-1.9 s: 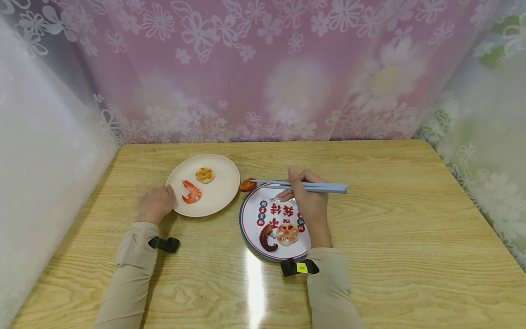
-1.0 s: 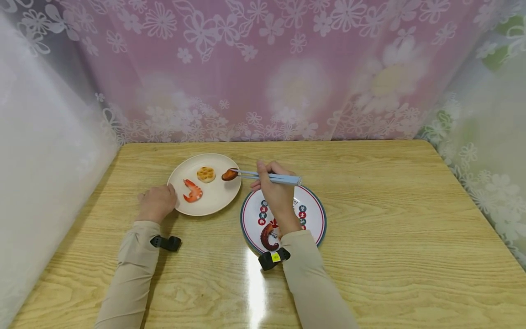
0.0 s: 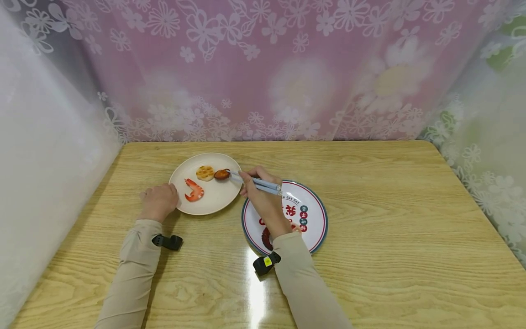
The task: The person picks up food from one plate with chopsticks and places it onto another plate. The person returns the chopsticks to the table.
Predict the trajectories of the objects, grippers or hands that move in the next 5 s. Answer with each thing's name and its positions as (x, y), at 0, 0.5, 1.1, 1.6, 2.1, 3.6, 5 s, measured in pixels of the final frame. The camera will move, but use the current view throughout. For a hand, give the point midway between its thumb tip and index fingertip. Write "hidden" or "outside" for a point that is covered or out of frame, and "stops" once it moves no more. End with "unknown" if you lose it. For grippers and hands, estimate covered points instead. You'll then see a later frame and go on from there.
light blue chopsticks: (256, 182) (257, 182) (269, 180) (290, 182) (298, 192) (288, 204) (300, 187)
dark red octopus tentacle: (265, 237) (265, 237) (265, 237) (265, 237) (265, 237) (265, 239) (250, 203)
right hand: (246, 175) (249, 176) (259, 174) (275, 179) (288, 196) (277, 210) (287, 185)

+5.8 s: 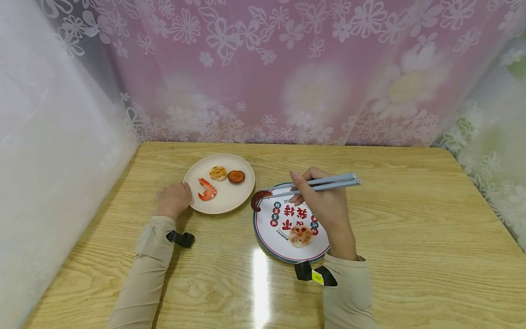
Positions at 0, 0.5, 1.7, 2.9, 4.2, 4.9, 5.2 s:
light blue chopsticks: (311, 186) (310, 186) (287, 188) (260, 200) (298, 193) (323, 203) (323, 203)
dark red octopus tentacle: (258, 197) (257, 193) (240, 190) (225, 200) stops
right hand: (299, 181) (299, 180) (277, 182) (251, 195) (288, 191) (315, 203) (315, 202)

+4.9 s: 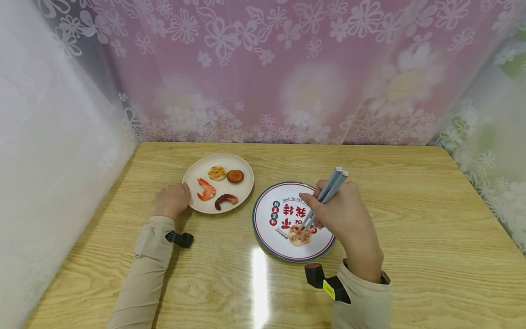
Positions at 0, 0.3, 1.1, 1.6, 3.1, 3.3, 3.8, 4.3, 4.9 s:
light blue chopsticks: (321, 201) (321, 202) (315, 201) (312, 202) (316, 190) (315, 191) (306, 190) (298, 189) (285, 189)
lotus root slice: (299, 235) (299, 235) (299, 235) (302, 235) (291, 208) (288, 206) (279, 201) (269, 196) (255, 186)
right hand: (314, 202) (314, 201) (305, 204) (308, 201) (308, 189) (307, 189) (299, 188) (290, 186) (276, 183)

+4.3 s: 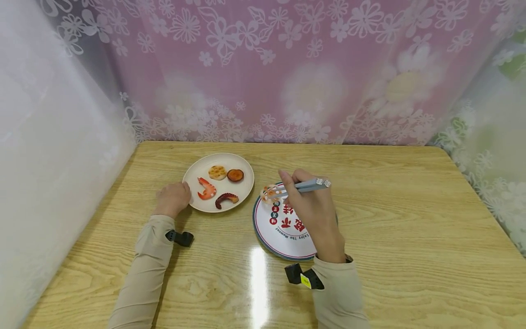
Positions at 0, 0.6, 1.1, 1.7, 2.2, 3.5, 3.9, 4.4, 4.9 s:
light blue chopsticks: (298, 187) (286, 188) (276, 189) (264, 193) (266, 194) (265, 197) (266, 197) (297, 193) (342, 193)
lotus root slice: (270, 195) (256, 184) (243, 185) (240, 187) (240, 184) (236, 190) stops
right hand: (291, 185) (277, 182) (267, 184) (257, 188) (256, 188) (256, 192) (258, 192) (287, 184) (335, 181)

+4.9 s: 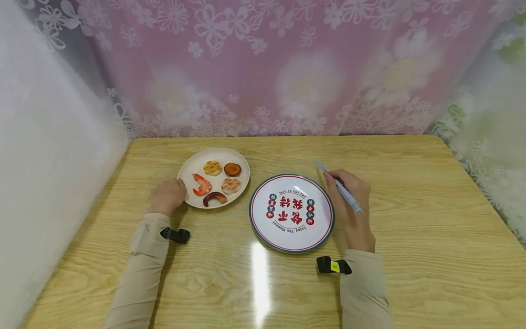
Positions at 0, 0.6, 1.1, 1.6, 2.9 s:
light blue chopsticks: (339, 186) (343, 200) (346, 205) (347, 199) (345, 195)
right hand: (331, 175) (342, 193) (349, 194) (355, 204) (348, 198)

